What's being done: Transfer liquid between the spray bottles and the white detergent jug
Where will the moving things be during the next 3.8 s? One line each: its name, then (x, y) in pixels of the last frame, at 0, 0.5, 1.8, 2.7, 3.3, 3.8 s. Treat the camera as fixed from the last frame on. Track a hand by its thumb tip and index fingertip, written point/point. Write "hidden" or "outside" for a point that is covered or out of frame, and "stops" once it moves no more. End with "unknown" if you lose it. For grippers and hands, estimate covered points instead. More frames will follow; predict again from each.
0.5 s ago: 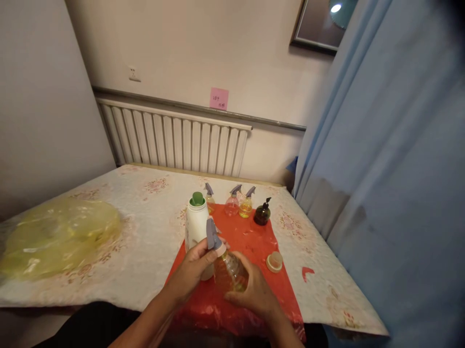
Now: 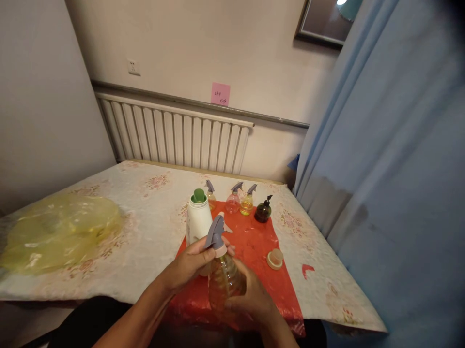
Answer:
left hand: (218, 249)/(229, 243) (222, 246)/(228, 235) (213, 240)/(220, 235) (213, 250)/(219, 237) (216, 252)/(228, 244) (215, 245)/(227, 229)

